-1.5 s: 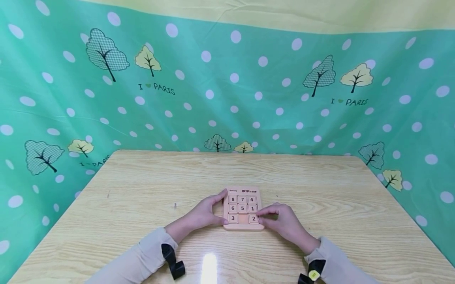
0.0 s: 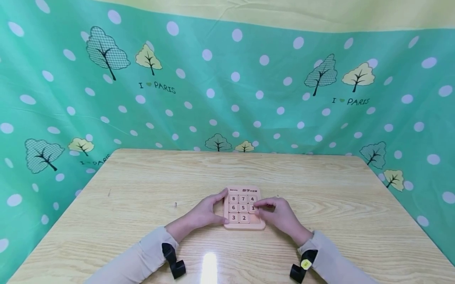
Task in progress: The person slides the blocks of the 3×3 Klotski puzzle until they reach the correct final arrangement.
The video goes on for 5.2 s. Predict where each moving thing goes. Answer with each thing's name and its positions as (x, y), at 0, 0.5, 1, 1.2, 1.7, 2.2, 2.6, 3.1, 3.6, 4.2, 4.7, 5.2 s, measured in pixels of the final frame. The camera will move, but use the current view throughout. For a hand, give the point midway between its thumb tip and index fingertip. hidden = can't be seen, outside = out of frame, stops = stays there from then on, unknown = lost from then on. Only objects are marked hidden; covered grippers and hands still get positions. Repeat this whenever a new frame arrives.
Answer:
wooden tile numbered 1: (253, 207) (253, 208) (253, 209) (253, 211) (254, 216) stops
wooden tile numbered 4: (252, 199) (252, 199) (252, 199) (252, 199) (252, 199) (252, 199) (252, 199) (252, 199) (253, 200) (253, 204) (254, 208) hidden
right hand: (252, 211) (255, 210) (255, 212) (255, 212) (256, 216) (257, 218) (257, 217) (256, 207) (252, 201) (252, 205) (251, 210) (244, 202)

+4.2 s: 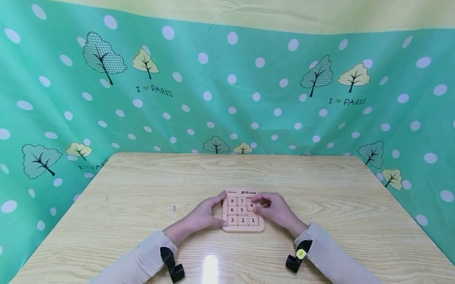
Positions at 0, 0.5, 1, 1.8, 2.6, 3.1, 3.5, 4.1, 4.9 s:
wooden tile numbered 7: (242, 201) (242, 201) (242, 201) (242, 200) (242, 201) (247, 201) (252, 201) (252, 201) hidden
right hand: (250, 207) (250, 211) (242, 204) (234, 201) (234, 202) (239, 202) (244, 202) (239, 200) (227, 201)

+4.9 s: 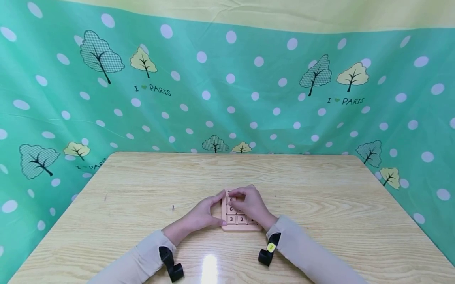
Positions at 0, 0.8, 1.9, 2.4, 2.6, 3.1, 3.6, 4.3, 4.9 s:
wooden tile numbered 8: (231, 200) (231, 200) (240, 200) (241, 200) (241, 200) hidden hidden (241, 200) (241, 200)
right hand: (226, 201) (224, 200) (233, 201) (234, 201) (234, 201) (231, 207) (232, 209) (231, 204) (230, 202)

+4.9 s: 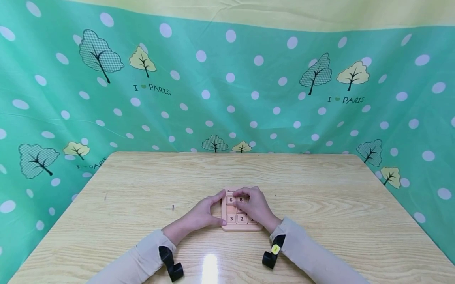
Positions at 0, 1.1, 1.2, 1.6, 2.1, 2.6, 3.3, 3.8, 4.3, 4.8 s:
wooden tile numbered 2: (242, 219) (242, 219) (242, 219) (242, 219) (242, 219) (242, 219) (242, 219) (242, 219) (240, 219) (232, 219)
wooden tile numbered 3: (231, 219) (232, 218) (232, 219) (231, 217) (231, 210) stops
right hand: (230, 201) (231, 219) (231, 220) (231, 219) (230, 211) (231, 210) (240, 216) (244, 219) (242, 221) (235, 222)

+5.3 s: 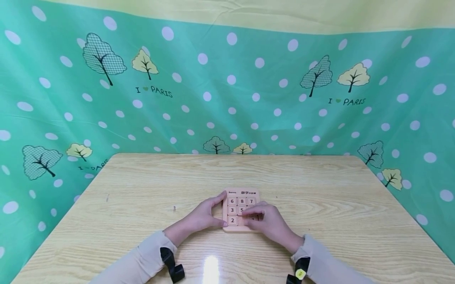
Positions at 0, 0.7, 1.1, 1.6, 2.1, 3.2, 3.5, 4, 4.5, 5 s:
wooden tile numbered 1: (252, 219) (252, 219) (254, 221) (252, 220) (245, 220) stops
wooden tile numbered 4: (252, 210) (252, 210) (252, 210) (252, 210) (252, 210) (251, 210) (252, 211) (252, 212) (252, 216) (253, 220)
right hand: (240, 220) (256, 221) (256, 222) (254, 223) (248, 223) (253, 212) (254, 212) (254, 213) (254, 217) (255, 220)

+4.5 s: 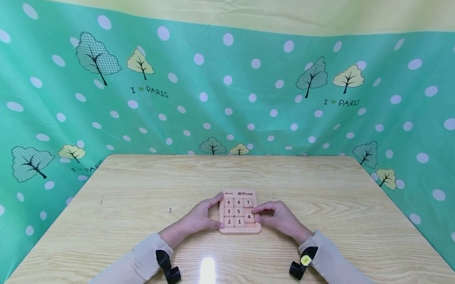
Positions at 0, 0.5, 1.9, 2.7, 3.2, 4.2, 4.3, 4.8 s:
right hand: (251, 218) (252, 221) (249, 205) (250, 212) (249, 211) (233, 202) stops

